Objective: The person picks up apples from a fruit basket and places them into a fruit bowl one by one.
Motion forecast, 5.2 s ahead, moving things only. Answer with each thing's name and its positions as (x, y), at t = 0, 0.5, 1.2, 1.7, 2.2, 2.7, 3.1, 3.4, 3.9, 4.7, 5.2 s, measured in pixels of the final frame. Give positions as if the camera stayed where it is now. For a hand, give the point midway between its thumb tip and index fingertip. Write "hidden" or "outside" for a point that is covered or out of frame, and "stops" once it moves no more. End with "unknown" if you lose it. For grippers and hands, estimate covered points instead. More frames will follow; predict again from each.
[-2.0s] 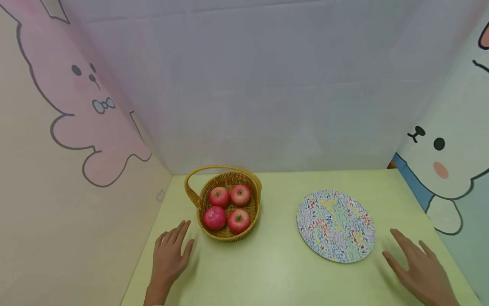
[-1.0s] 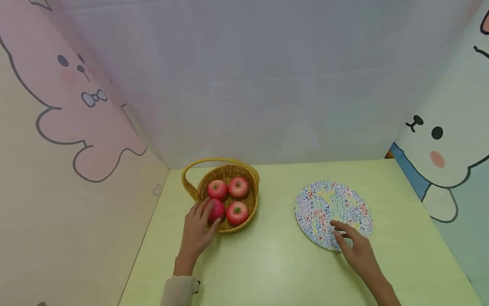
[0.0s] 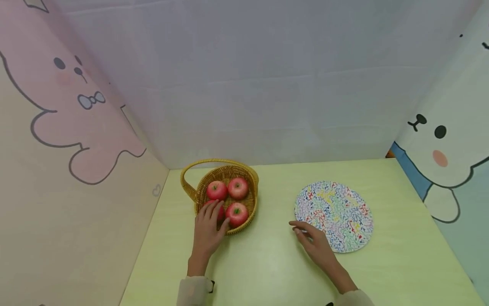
left hand: (225, 210) (216, 209) (206, 210) (198, 208) (197, 211) stops
right hand: (292, 227) (286, 223) (280, 219) (267, 215) (250, 212) (236, 210) (231, 211) (230, 214) (231, 215) (227, 212) (230, 208)

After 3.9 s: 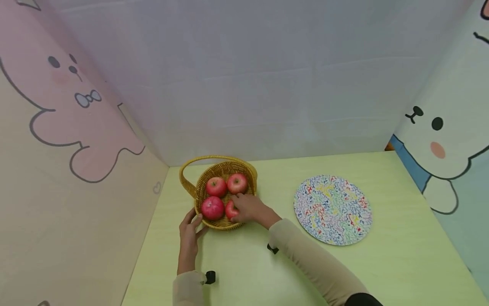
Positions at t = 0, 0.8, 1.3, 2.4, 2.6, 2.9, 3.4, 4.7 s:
red apple with green stem: (235, 210) (231, 209) (233, 206) (271, 200) (281, 197) (294, 194) (316, 189) (340, 187)
right hand: (231, 211) (226, 208) (229, 204) (266, 199) (277, 196) (291, 192) (313, 187) (341, 183)

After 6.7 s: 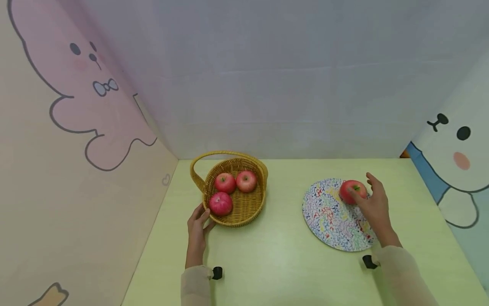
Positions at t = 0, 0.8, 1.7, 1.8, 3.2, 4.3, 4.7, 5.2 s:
right hand: (358, 180) (327, 183) (291, 193) (288, 194) (234, 202) (225, 202) (223, 202) (221, 203)

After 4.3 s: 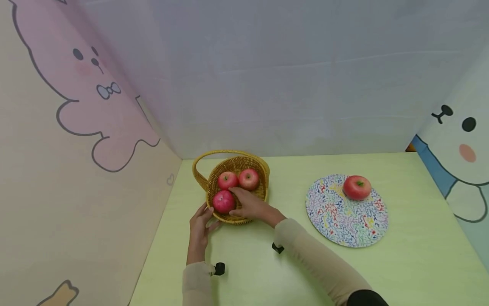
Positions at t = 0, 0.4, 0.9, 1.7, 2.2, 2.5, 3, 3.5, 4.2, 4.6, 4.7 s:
dark pinkish-red apple: (224, 202) (224, 202) (224, 202) (223, 202) (223, 203) (223, 202) (230, 197) (233, 194) (242, 193) (250, 194) (253, 193)
right hand: (228, 201) (226, 201) (224, 201) (220, 200) (219, 200) (220, 200) (227, 196) (231, 192) (240, 193) (248, 192) (251, 192)

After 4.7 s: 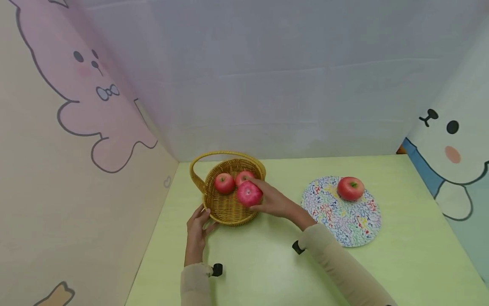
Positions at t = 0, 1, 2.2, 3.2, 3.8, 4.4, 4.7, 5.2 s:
dark pinkish-red apple: (250, 194) (270, 195) (306, 187) (319, 191) stops
right hand: (247, 193) (269, 195) (305, 187) (319, 190) (319, 190) (322, 191) stops

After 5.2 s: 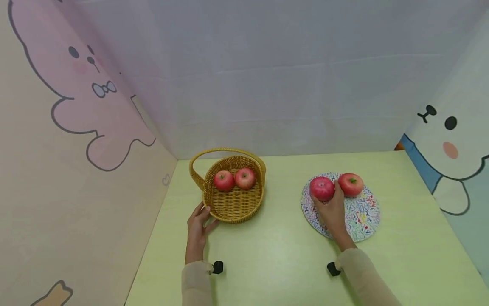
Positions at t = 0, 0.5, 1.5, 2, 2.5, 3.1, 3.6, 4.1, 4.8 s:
right hand: (323, 189) (326, 194) (314, 197) (298, 201) (280, 201) (260, 198) (247, 193) (243, 183) (242, 174)

